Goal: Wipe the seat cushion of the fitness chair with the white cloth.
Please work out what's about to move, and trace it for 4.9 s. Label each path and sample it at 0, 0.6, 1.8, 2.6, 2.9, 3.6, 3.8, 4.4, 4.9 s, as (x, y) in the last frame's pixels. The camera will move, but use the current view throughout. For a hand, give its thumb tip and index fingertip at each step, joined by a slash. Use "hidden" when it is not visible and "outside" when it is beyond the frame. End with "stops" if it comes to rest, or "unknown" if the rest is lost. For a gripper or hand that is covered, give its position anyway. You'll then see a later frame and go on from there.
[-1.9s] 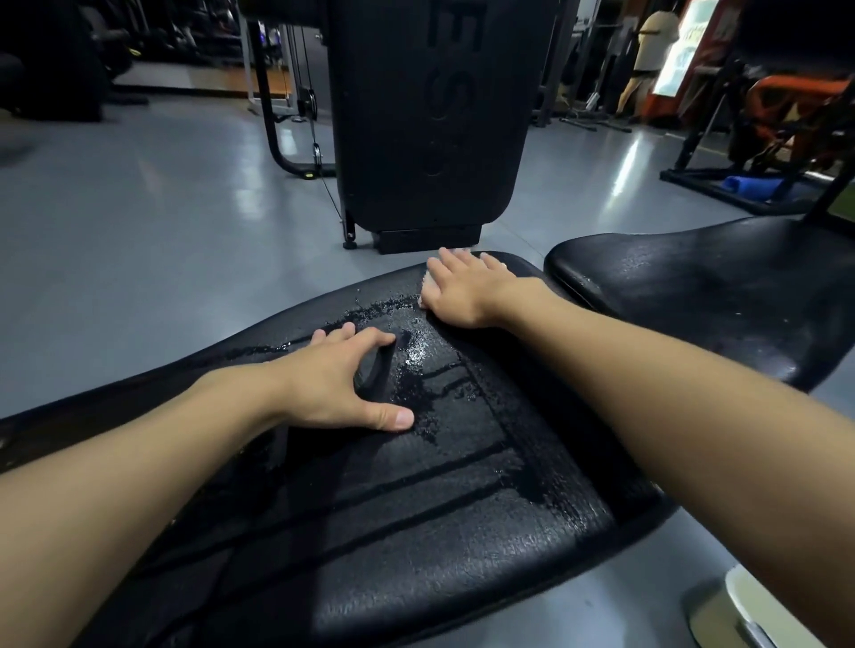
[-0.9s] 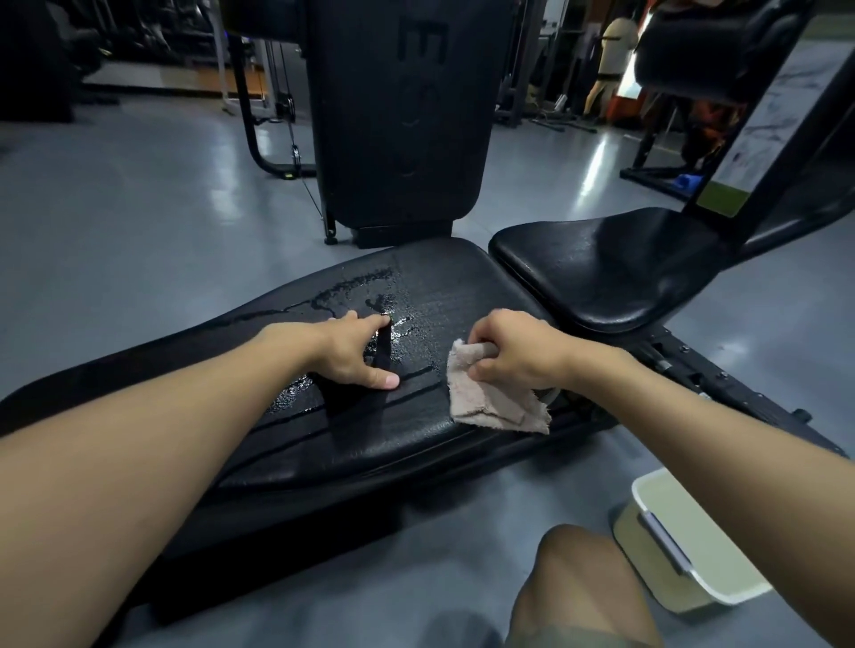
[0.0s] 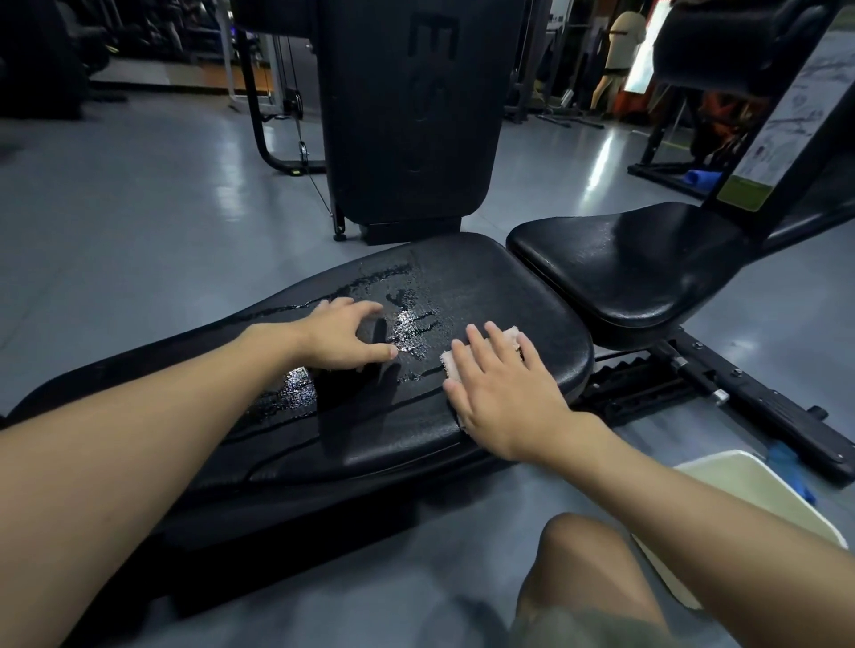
white cloth: (457, 361) (399, 255) (442, 381) (367, 259) (386, 316) (421, 388) (390, 340) (345, 269) (380, 380)
left hand: (397, 354)/(378, 306) (386, 360)/(369, 304) (369, 368)/(353, 309) (363, 370)/(354, 308) (367, 368)/(352, 309) (348, 387)/(328, 327) stops
right hand: (453, 380)/(457, 343) (396, 259)/(405, 244) (448, 391)/(437, 355) (366, 260)/(370, 249) (385, 314)/(382, 298) (423, 404)/(421, 371) (388, 346)/(383, 319) (342, 269)/(351, 263) (386, 395)/(386, 367)

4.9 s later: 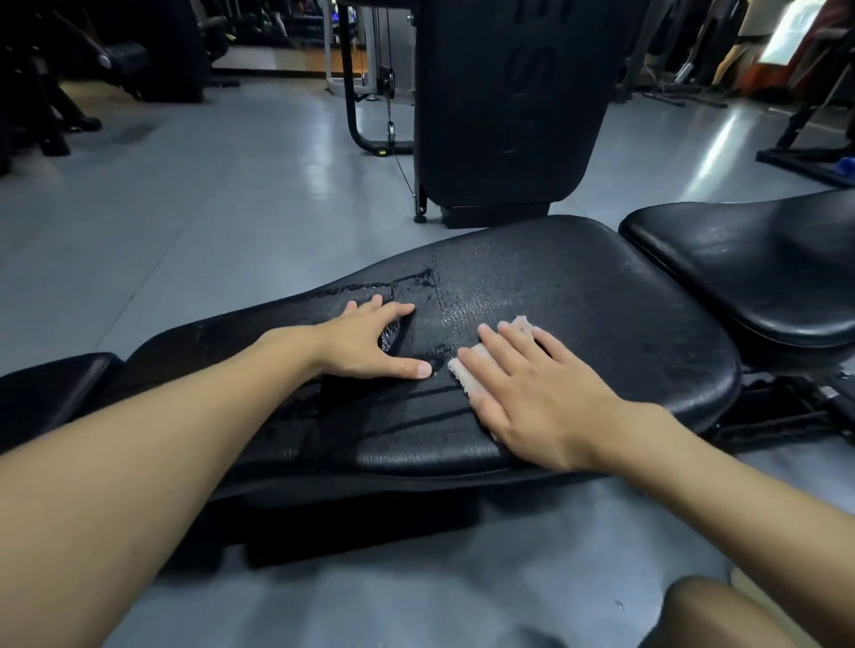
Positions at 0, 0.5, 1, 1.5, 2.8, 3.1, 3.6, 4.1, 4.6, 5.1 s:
white cloth: (468, 373) (474, 392) (410, 260) (413, 276) (469, 335) (437, 268) (441, 291) (459, 410) (416, 297) (398, 284)
left hand: (429, 374)/(411, 307) (394, 386)/(381, 318) (391, 382)/(384, 318) (390, 383)/(382, 318) (476, 341)/(453, 301) (446, 269)/(424, 249) (444, 297)/(422, 267) (471, 429)/(430, 361) (421, 303)/(400, 275) (404, 289)/(383, 267)
right hand: (475, 391)/(472, 358) (485, 416)/(472, 380) (409, 261)/(414, 253) (410, 287)/(413, 268) (499, 314)/(489, 286) (499, 314)/(489, 282) (498, 314)/(489, 282) (488, 314)/(482, 286) (478, 317)/(472, 284) (478, 315)/(470, 284)

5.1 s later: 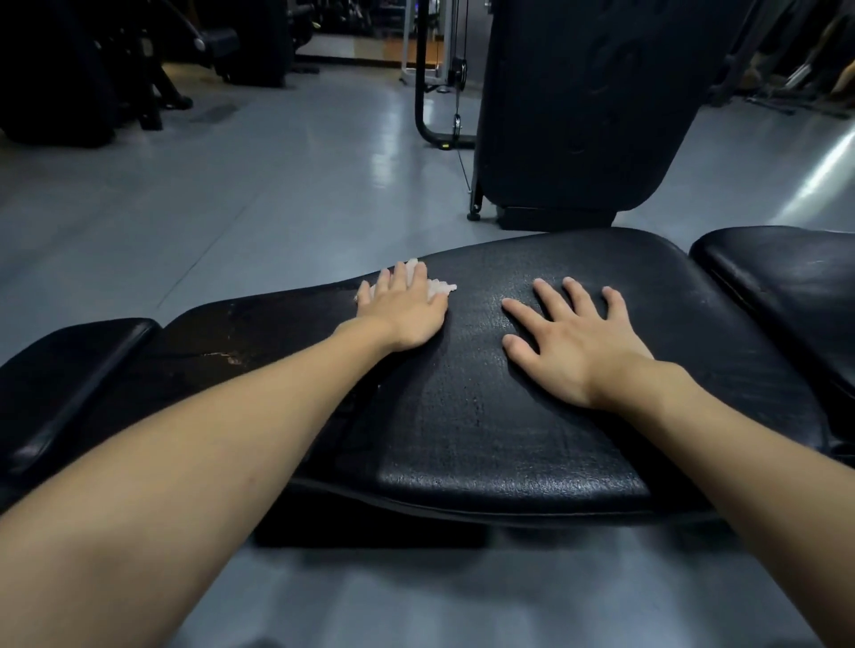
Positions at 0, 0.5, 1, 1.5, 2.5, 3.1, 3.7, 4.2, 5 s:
white cloth: (430, 285) (422, 426) (408, 304) (392, 310) (362, 305) (342, 355) (326, 359) (326, 299) (271, 406)
left hand: (435, 291)/(418, 265) (423, 451)/(414, 375) (411, 310)/(397, 278) (390, 316)/(379, 285) (360, 308)/(353, 279) (337, 365)/(332, 321) (318, 367)/(317, 324) (322, 302)/(313, 278) (261, 410)/(267, 360)
right hand: (508, 331)/(506, 294) (456, 318)/(457, 285) (450, 328)/(448, 294) (451, 327)/(448, 296) (394, 338)/(393, 306) (393, 335)/(393, 306) (352, 342)/(356, 311) (352, 342)/(355, 309) (305, 351)/(309, 320)

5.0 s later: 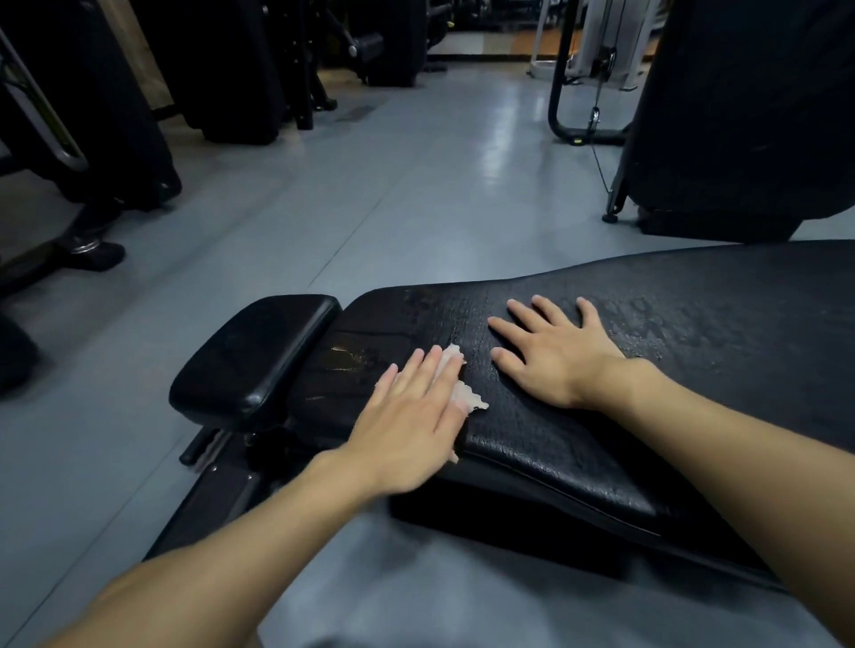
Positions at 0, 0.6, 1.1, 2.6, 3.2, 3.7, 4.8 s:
white cloth: (461, 393) (465, 290) (428, 393) (370, 398) (394, 291) (355, 337) (353, 330)
left hand: (456, 396)/(457, 349) (457, 292)/(451, 271) (419, 403)/(420, 352) (360, 402)/(362, 358) (389, 289)/(385, 287) (354, 346)/(346, 317) (323, 342)/(314, 330)
right hand: (492, 344)/(488, 314) (493, 344)/(489, 312) (494, 344)/(489, 314) (433, 342)/(432, 316) (408, 348)/(409, 318) (411, 351)/(408, 321) (352, 308)/(367, 302)

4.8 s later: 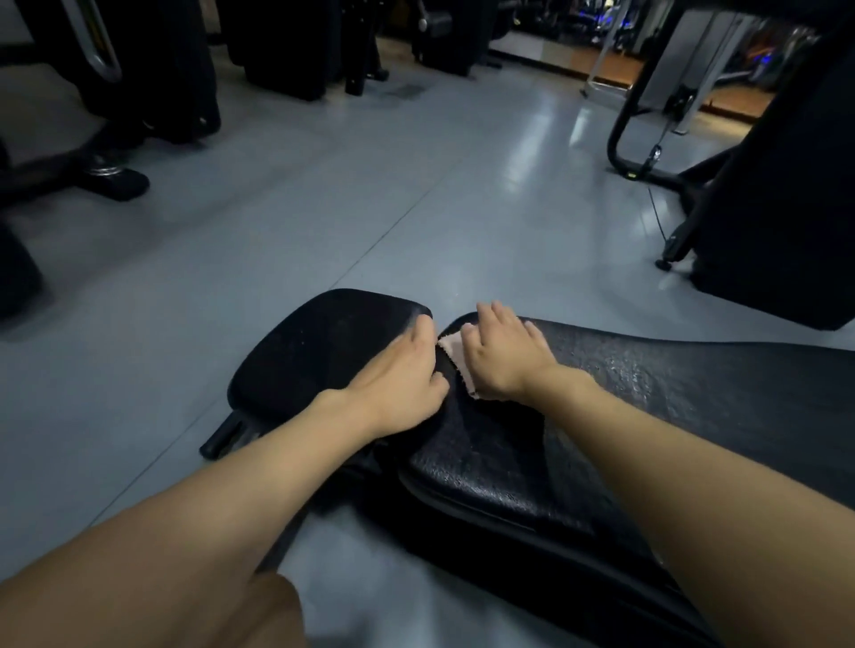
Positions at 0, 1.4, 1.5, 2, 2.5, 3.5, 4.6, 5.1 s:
white cloth: (458, 357) (540, 336) (580, 338) (663, 342) (743, 347) outside (534, 344) (450, 347)
left hand: (437, 371)/(428, 354) (539, 416)/(495, 341) (554, 410)/(509, 338) (657, 427)/(602, 344) (786, 448)/(722, 368) outside/(832, 382) (499, 430)/(468, 362) (475, 442)/(439, 372)
right hand: (468, 334)/(475, 325) (550, 338)/(550, 312) (593, 338)/(591, 315) (675, 347)/(675, 318) (762, 351)/(752, 323) outside (545, 346)/(558, 321) (445, 361)/(439, 333)

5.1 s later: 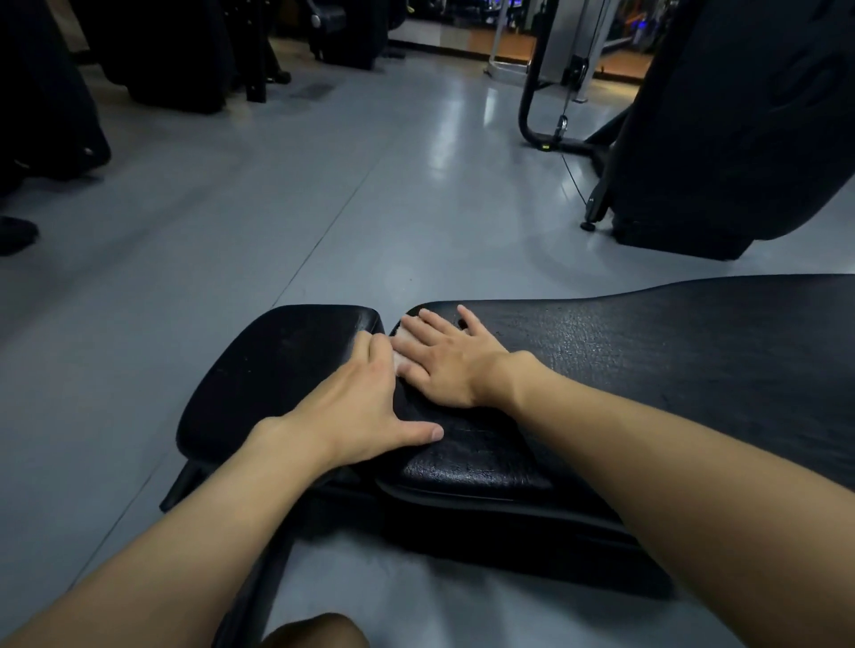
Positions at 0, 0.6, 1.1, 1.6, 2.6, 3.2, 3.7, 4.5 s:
white cloth: (402, 345) (470, 356) (689, 340) (774, 336) outside (574, 369) (364, 410) (588, 390)
left hand: (443, 432)/(395, 371) (509, 437)/(459, 371) (737, 443)/(664, 362) (803, 432)/(716, 361) (851, 457)/(788, 380) (495, 445)/(474, 379) (383, 490)/(365, 368) (538, 485)/(525, 399)
right hand: (400, 360)/(389, 333) (472, 360)/(469, 318) (699, 341)/(686, 301) (790, 335)/(774, 295) outside (575, 370)/(594, 330) (363, 409)/(371, 362) (572, 398)/(574, 346)

